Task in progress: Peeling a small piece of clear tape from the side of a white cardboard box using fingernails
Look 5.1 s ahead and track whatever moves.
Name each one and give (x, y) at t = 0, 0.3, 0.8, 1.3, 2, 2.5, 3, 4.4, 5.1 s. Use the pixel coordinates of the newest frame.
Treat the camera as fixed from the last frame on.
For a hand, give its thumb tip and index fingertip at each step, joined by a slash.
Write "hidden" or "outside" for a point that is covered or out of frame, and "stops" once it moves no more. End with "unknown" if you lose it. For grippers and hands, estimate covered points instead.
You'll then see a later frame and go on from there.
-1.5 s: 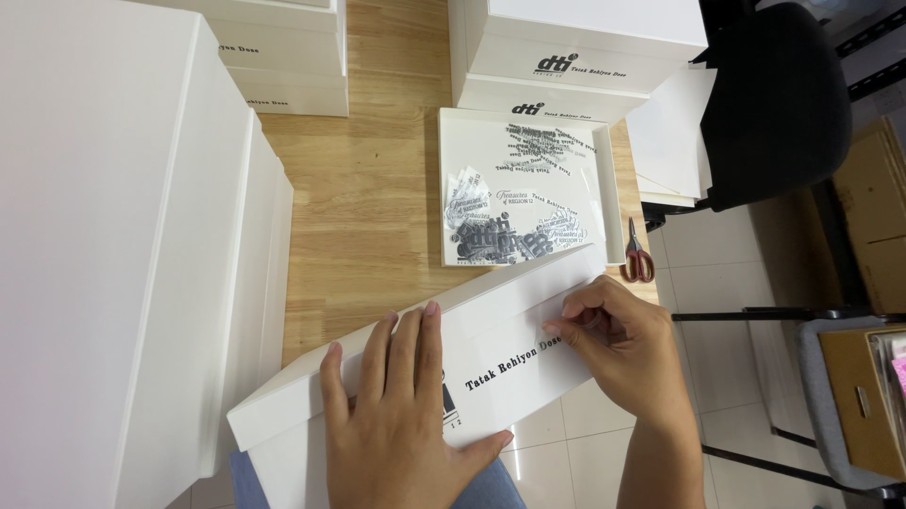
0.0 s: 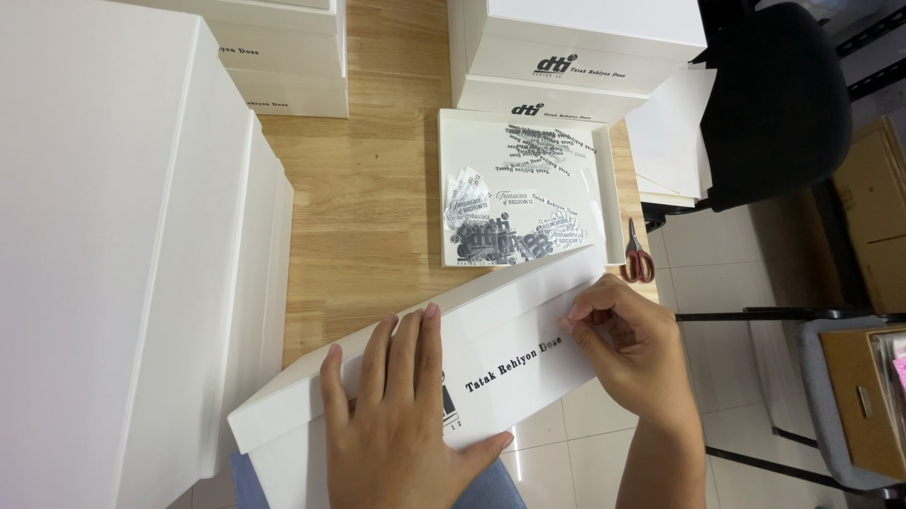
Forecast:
right hand: (567, 318)/(576, 325) (567, 319)/(582, 326) (576, 326)/(584, 325) (580, 322)/(583, 322) (577, 318)/(584, 318) (578, 316)/(582, 316) (576, 316)/(583, 316) (583, 308)/(588, 310) (587, 305)/(589, 307)

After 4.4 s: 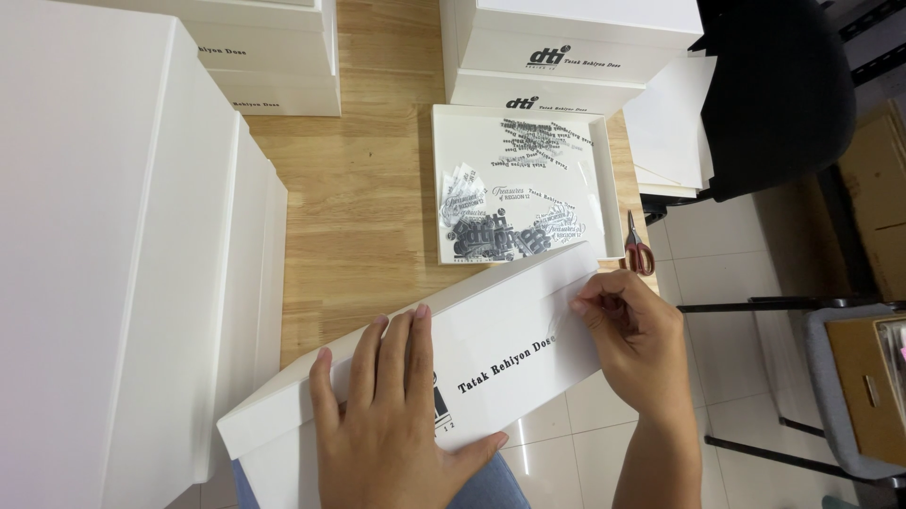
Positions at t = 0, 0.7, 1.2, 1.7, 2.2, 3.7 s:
small piece of clear tape: (563, 315) (565, 312) (567, 310) (570, 308) (575, 302) outside
left hand: (505, 421)/(416, 310) (504, 421)/(418, 310) (505, 423)/(417, 309) (505, 422)/(417, 310) (500, 425)/(417, 308) outside
right hand: (580, 302)/(585, 303) (584, 298)/(586, 300) (584, 296)/(588, 297) (589, 296)/(589, 295) (593, 293)/(589, 295) outside

